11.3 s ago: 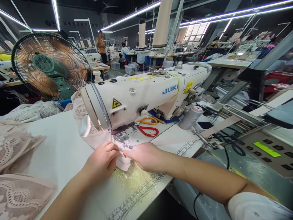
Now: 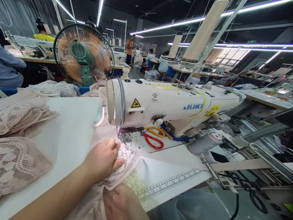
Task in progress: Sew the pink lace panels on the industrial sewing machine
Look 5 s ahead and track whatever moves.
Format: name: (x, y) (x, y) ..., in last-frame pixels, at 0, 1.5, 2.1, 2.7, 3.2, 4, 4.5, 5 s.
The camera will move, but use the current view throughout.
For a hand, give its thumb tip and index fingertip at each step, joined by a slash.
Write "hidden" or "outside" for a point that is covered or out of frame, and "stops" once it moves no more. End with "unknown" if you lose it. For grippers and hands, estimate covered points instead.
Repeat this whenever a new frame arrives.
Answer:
pink lace bra panel: (110, 178) (101, 183) (101, 178) (96, 176) (95, 165) (92, 172) (97, 169) (100, 168)
left hand: (122, 160)/(118, 146) (113, 163)/(111, 167) (111, 159)/(119, 162) (108, 150)/(120, 150) (106, 139)/(116, 140) (109, 142)/(104, 145) (105, 151)/(109, 152) (108, 151)/(111, 151)
right hand: (112, 201)/(100, 181) (139, 165)/(130, 163) (133, 161)/(126, 158) (133, 156)/(125, 151) (137, 156)/(129, 153) (121, 190)/(117, 162) (120, 172)/(120, 178) (122, 171)/(120, 163)

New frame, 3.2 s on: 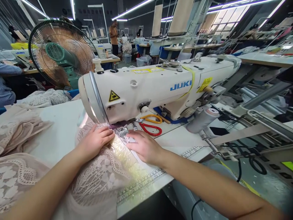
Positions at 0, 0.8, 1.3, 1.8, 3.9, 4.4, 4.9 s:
pink lace bra panel: (96, 165) (91, 173) (99, 168) (102, 166) (106, 144) (104, 138) (104, 140)
left hand: (103, 138)/(114, 136) (103, 141)/(100, 144) (104, 150)/(109, 150) (107, 149)/(110, 148) (99, 153)/(99, 132) (97, 141)/(95, 124) (95, 133)/(93, 121)
right hand: (135, 147)/(128, 147) (120, 184)/(113, 159) (121, 166)/(122, 171) (123, 165)/(121, 158) (130, 153)/(120, 143) (133, 156)/(121, 143) (132, 157)/(120, 142)

